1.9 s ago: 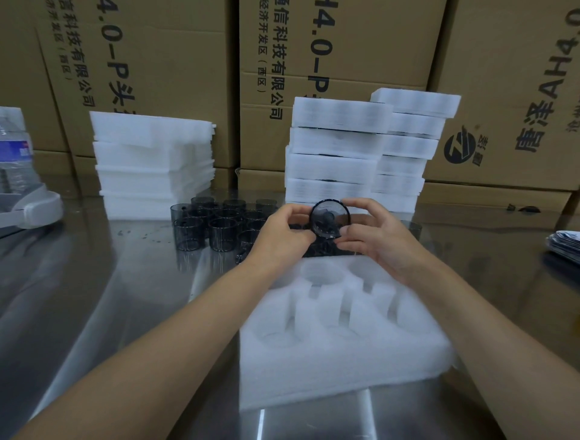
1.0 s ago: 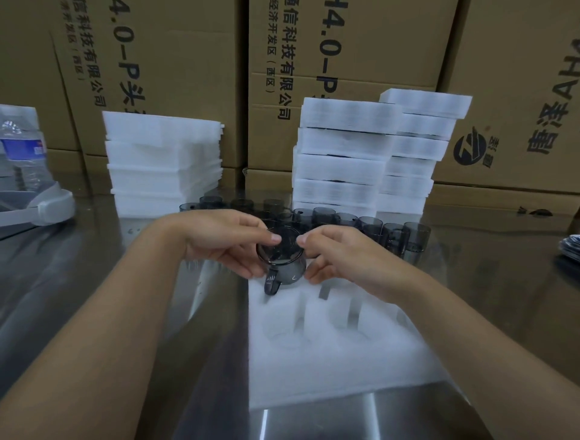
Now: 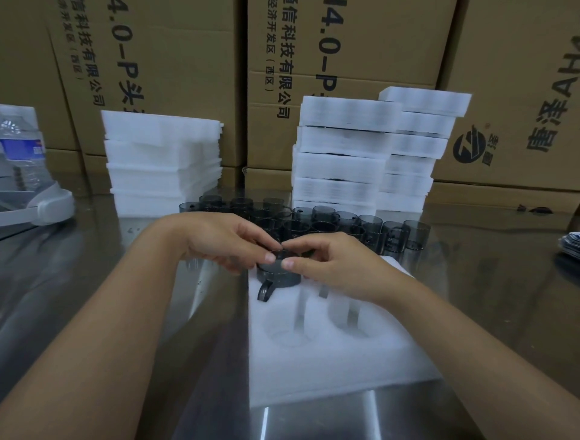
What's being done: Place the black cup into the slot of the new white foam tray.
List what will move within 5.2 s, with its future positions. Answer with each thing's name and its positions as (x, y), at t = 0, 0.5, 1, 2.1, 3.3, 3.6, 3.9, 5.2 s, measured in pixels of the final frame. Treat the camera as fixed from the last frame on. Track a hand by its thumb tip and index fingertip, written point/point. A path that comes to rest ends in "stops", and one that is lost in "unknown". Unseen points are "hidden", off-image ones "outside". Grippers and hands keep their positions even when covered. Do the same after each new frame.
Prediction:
smoky black glass cup: hidden hidden (266, 249) (316, 211) (337, 227) (342, 211) (346, 209) (332, 259)
left hand: (275, 260)/(286, 255) (275, 266)/(286, 259) (243, 255)/(267, 237) (303, 227)/(310, 222) (316, 206)/(326, 207) (321, 208)/(326, 205) (325, 212)/(327, 207) (335, 231)/(332, 247)
right hand: (279, 260)/(272, 246) (277, 276)/(274, 261) (358, 256)/(343, 257) (346, 204)/(330, 218) (346, 235)/(329, 218) (349, 218)/(335, 209) (355, 218)/(335, 216) (329, 234)/(341, 247)

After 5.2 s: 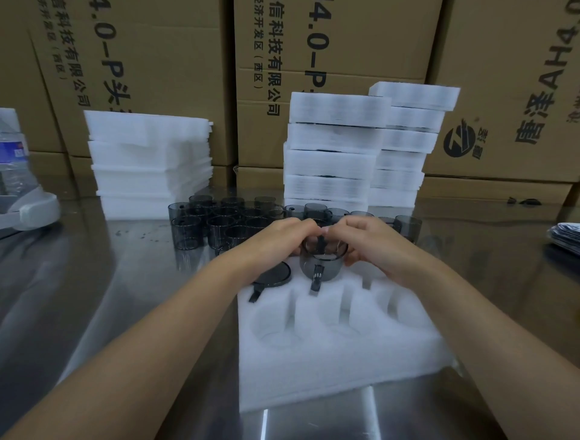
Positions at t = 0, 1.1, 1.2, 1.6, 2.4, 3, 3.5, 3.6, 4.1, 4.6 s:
smoky black glass cup: (322, 257) (321, 271) stops
smoky black glass cup: hidden hidden hidden (286, 247) (291, 242) (326, 222) (328, 223) (332, 223) (327, 233) (329, 232)
left hand: (324, 228)/(322, 244) (324, 267)/(328, 259) (324, 268)/(328, 260) (287, 245)/(304, 243) (299, 228)/(295, 229) (323, 231)/(322, 225) (332, 242)/(327, 196) (333, 246)/(322, 186) (333, 257)/(325, 192) (334, 256)/(324, 194)
right hand: (319, 231)/(331, 243) (310, 261)/(324, 257) (310, 261)/(324, 257) (347, 215)/(344, 227) (344, 233)/(335, 243) (344, 193)/(330, 219) (340, 204)/(333, 212) (339, 207)/(331, 212) (336, 215)/(329, 214) (335, 213)/(328, 216)

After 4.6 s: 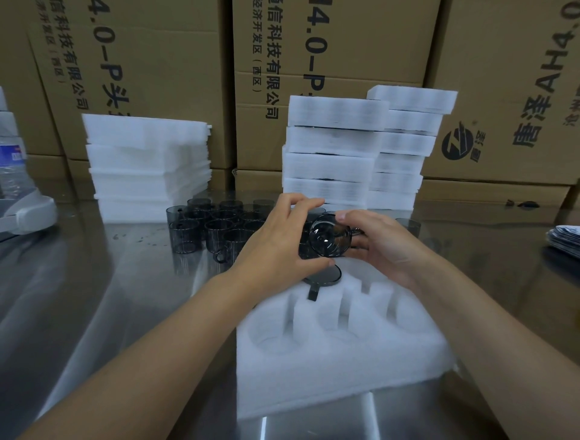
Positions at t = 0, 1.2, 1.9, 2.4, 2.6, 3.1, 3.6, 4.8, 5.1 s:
smoky black glass cup: (327, 236) (323, 227) (326, 223) (353, 240) (362, 242) (370, 257) (367, 264) (365, 269) (364, 268)
left hand: (333, 260)/(323, 198) (325, 248)/(316, 195) (318, 242)/(318, 196) (327, 240)/(328, 198) (324, 239)/(328, 200) (321, 241)/(332, 221) (301, 232)/(312, 220) (291, 240)/(296, 232) (294, 242)/(297, 236)
right hand: (333, 216)/(326, 219) (336, 215)/(330, 215) (342, 224)/(327, 205) (350, 249)/(328, 222) (359, 235)/(342, 224) (380, 256)/(358, 243) (359, 260)/(351, 252) (342, 257)/(381, 266) (344, 247)/(372, 265)

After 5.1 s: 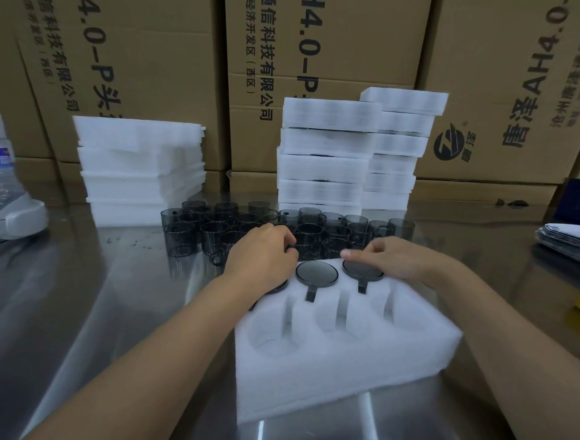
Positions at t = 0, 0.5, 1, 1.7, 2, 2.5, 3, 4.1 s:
smoky black glass cup: (335, 248) (335, 248) (347, 227) (315, 221) (303, 232) stops
left hand: (290, 244)/(294, 237) (290, 243)/(296, 237) (296, 237)/(300, 215) (279, 200)/(288, 207) (279, 199)/(289, 217) stops
right hand: (341, 248)/(368, 266) (351, 249)/(351, 262) (362, 215)/(362, 234) (313, 241)/(314, 203) (306, 254)/(295, 213) (305, 254)/(295, 213) (305, 254)/(297, 212) (302, 257)/(307, 205)

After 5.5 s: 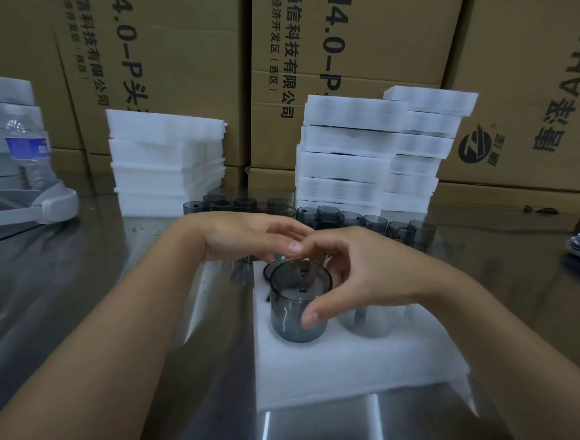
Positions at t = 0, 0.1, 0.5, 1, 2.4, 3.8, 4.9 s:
smoky black glass cup: (299, 300) (297, 303) (296, 310) (297, 314) (297, 321) stops
smoky black glass cup: hidden hidden hidden hidden (254, 244) (343, 229) (347, 227)
left hand: (304, 263)/(321, 242) (297, 268)/(317, 238) (286, 298)/(313, 262) (276, 305)/(309, 268) (262, 253)/(263, 231) (342, 243)/(345, 203) (351, 249)/(337, 206)
right hand: (299, 324)/(280, 272) (297, 327)/(280, 272) (292, 348)/(300, 292) (305, 308)/(288, 266) (346, 220)/(372, 240) (354, 213)/(355, 221) (357, 209)/(358, 214)

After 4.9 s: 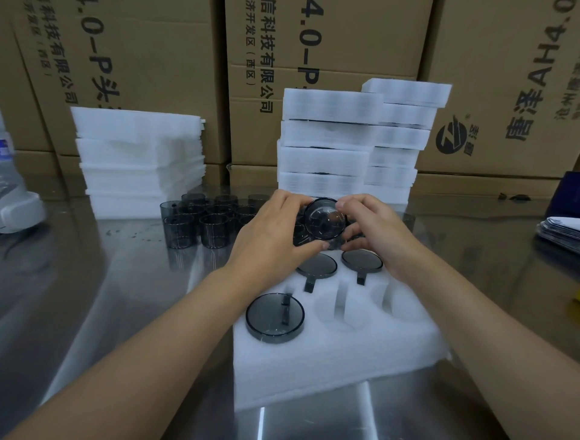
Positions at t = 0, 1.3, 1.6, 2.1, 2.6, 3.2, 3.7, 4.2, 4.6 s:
smoky black glass cup: (323, 220) (334, 215) (338, 222) (342, 292) (342, 298) (343, 302) (342, 307) (335, 306) (320, 306)
white foam tray with six slots: (333, 321) (333, 321) (333, 321) (333, 321) (333, 321) (333, 321) (333, 321) (328, 320) (315, 318)
left hand: (329, 243)/(314, 199) (345, 247)/(340, 188) (356, 248)/(346, 178) (338, 319)/(359, 222) (329, 282)/(318, 240) (328, 292)/(315, 245) (327, 307)/(317, 247) (323, 290)/(321, 241) (251, 219)/(250, 197)
right hand: (334, 202)/(335, 207) (333, 241)/(336, 198) (333, 240)/(340, 210) (350, 306)/(327, 268) (353, 325)/(334, 279) (349, 286)/(330, 247) (344, 303)/(331, 243) (339, 297)/(324, 250) (323, 275)/(318, 252)

